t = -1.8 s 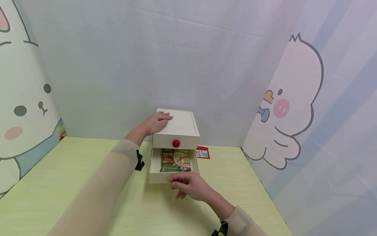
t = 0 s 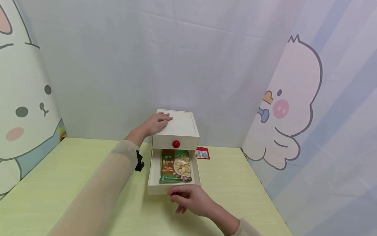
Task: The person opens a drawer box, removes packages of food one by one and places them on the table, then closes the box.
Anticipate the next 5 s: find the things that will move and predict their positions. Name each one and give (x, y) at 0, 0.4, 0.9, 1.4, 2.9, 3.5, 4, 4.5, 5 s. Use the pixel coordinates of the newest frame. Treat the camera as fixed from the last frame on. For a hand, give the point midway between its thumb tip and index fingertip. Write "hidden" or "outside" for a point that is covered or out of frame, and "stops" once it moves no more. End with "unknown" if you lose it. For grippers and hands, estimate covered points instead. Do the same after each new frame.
green soup packet: (176, 167) (176, 167) (176, 167) (176, 167) (176, 167) (176, 167) (169, 169) stops
right hand: (169, 201) (168, 205) (167, 207) (167, 208) (166, 171) (167, 169) (170, 171) (172, 171) (174, 171)

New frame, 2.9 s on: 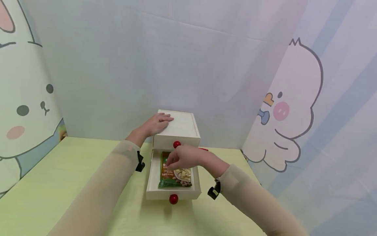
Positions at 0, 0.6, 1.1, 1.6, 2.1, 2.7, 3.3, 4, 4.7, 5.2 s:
green soup packet: (176, 171) (176, 171) (175, 170) (175, 171) (176, 172) (177, 173) (177, 171) (193, 163) (216, 162) (226, 168)
right hand: (166, 172) (168, 170) (171, 171) (172, 172) (175, 172) (174, 172) (177, 165) (193, 155) (219, 154) (228, 161)

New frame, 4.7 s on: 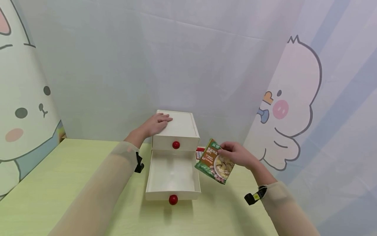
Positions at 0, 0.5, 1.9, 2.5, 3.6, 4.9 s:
green soup packet: (215, 162) (226, 168) (224, 175) (222, 164) (221, 158) (222, 157)
right hand: (219, 154) (228, 161) (221, 181) (222, 171) (223, 163) (199, 165)

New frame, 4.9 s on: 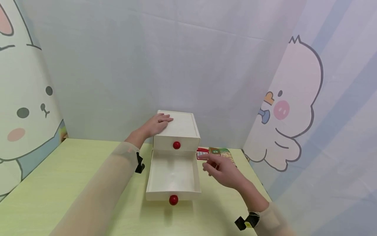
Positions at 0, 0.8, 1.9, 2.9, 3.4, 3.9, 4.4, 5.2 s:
white drawer with red knob: (174, 176) (174, 176) (173, 175) (174, 171) (173, 170) (173, 169) (173, 167) (173, 164)
right hand: (200, 165) (174, 206) (168, 204) (167, 195) (167, 192) (167, 189) (167, 185) (166, 180)

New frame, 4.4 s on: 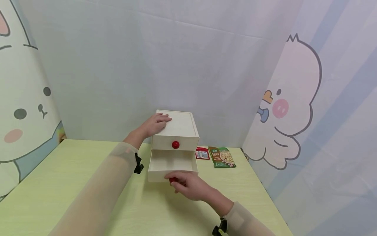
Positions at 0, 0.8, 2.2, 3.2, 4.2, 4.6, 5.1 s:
white drawer with red knob: (173, 167) (172, 164) (172, 160) (173, 157) stops
right hand: (167, 185) (166, 180) (166, 173) (167, 165) (168, 162) (167, 164) (169, 172)

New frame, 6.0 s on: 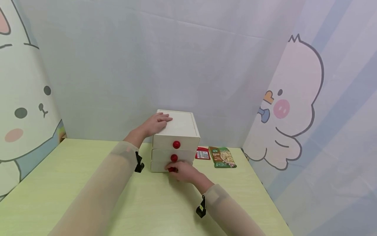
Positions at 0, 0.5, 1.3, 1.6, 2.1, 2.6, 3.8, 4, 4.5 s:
white drawer with red knob: (172, 167) (171, 167) (172, 166) (171, 168) (172, 170) (171, 173) (172, 175) (171, 176) (171, 179)
right hand: (167, 175) (167, 175) (167, 175) (167, 179) (167, 182) (167, 186) (167, 194) (167, 195) (165, 201)

